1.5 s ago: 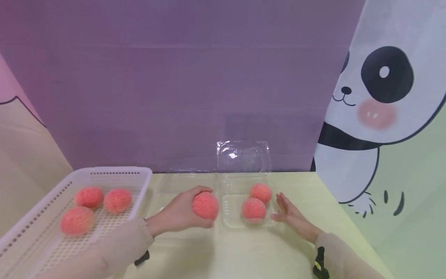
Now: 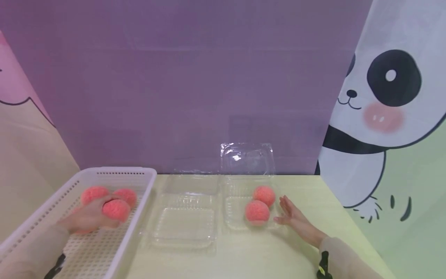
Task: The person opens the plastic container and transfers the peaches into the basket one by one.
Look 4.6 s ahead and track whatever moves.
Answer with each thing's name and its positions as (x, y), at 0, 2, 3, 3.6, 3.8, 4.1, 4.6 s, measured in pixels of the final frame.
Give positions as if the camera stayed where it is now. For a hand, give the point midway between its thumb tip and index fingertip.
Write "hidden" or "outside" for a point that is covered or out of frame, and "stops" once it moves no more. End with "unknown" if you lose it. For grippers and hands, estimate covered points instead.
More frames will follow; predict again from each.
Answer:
left hand: (124, 210) (124, 213) (111, 201) (144, 191) (161, 194) (189, 201) (229, 214)

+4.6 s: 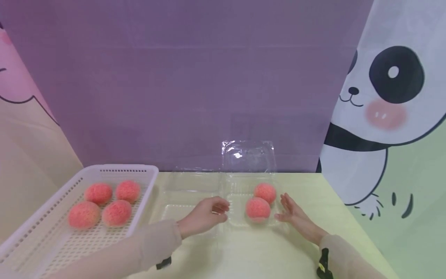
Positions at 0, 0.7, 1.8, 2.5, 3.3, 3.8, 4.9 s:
pink peach: (258, 210) (258, 210) (259, 207) (259, 207) (259, 206) (256, 201) (242, 201)
left hand: (230, 211) (256, 203) (266, 206) (265, 207) (265, 206) (262, 202) (248, 204)

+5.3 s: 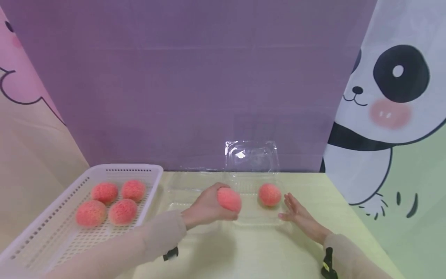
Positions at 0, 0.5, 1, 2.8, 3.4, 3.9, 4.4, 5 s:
pink peach: (229, 200) (185, 188) (136, 186) hidden (83, 234) stops
left hand: (235, 202) (192, 189) (146, 185) unknown

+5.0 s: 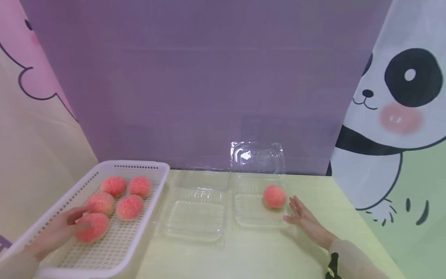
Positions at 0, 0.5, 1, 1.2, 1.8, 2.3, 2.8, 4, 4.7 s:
left hand: (93, 214) (103, 215) (154, 201) (183, 201) (245, 210) (263, 201) (267, 194) (283, 198) (285, 201)

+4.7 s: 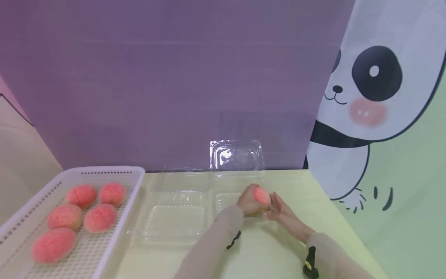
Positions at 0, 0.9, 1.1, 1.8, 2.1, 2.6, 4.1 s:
pink peach: (261, 197) (247, 189) (242, 190) (220, 190) (194, 190) (144, 190) (77, 232)
left hand: (265, 197) (253, 191) (249, 191) (227, 191) (201, 190) (155, 187) (89, 230)

